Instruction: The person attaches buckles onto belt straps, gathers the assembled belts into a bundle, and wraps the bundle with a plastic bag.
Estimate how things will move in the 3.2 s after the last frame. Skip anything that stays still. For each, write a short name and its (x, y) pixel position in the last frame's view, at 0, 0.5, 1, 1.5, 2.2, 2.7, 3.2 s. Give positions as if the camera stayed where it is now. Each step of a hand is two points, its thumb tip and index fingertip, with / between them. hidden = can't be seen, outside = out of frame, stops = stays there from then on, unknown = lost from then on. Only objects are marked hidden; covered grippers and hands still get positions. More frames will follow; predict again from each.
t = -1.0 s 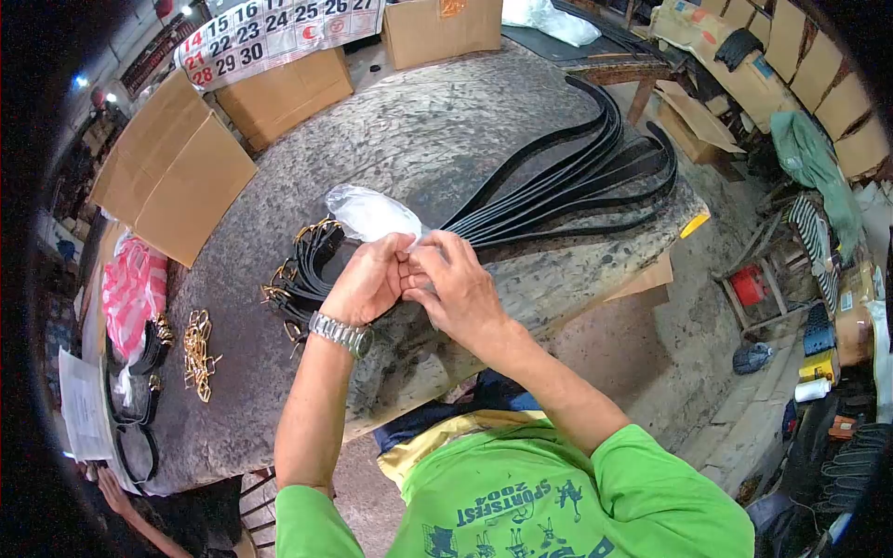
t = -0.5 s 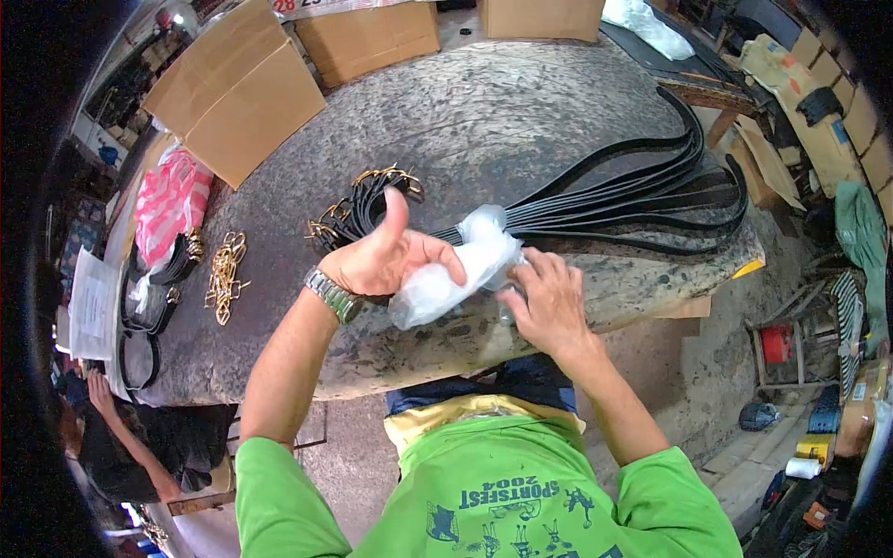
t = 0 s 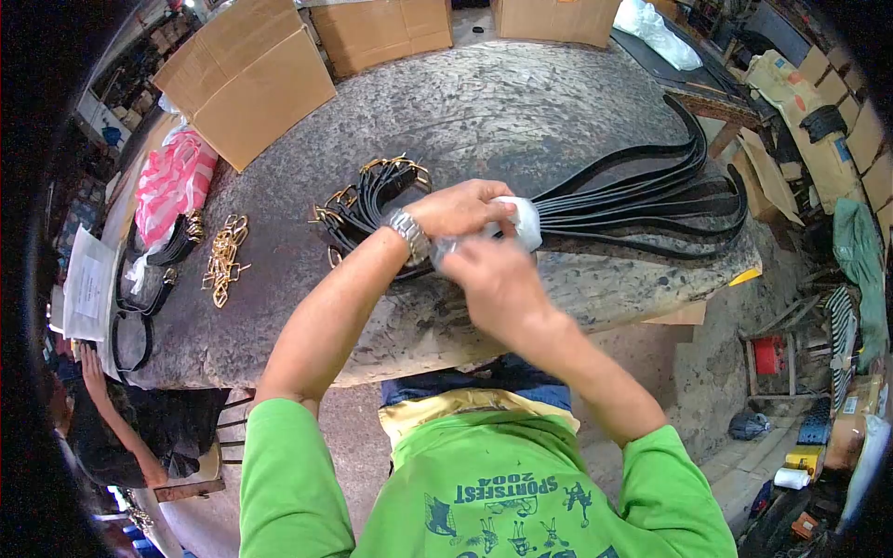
bundle of black belts with gold buckles: (544, 219) (544, 219) (544, 219) (544, 219) (544, 219) (544, 219) (506, 172)
clear plastic bag: (513, 225) (500, 215) (504, 217) (500, 222) (496, 237) (499, 236) (480, 185)
left hand: (514, 211)/(513, 217) (489, 210)/(496, 177) (499, 205)/(493, 195) (522, 213)/(466, 223) (494, 143)/(481, 164) (492, 181)/(470, 157) (419, 218)/(399, 193)
right hand: (471, 276)/(456, 268) (496, 202)/(499, 190) (456, 284)/(463, 259) (495, 249)/(503, 235) (520, 274)/(521, 254) (566, 311)/(568, 286) (613, 208)/(624, 189)

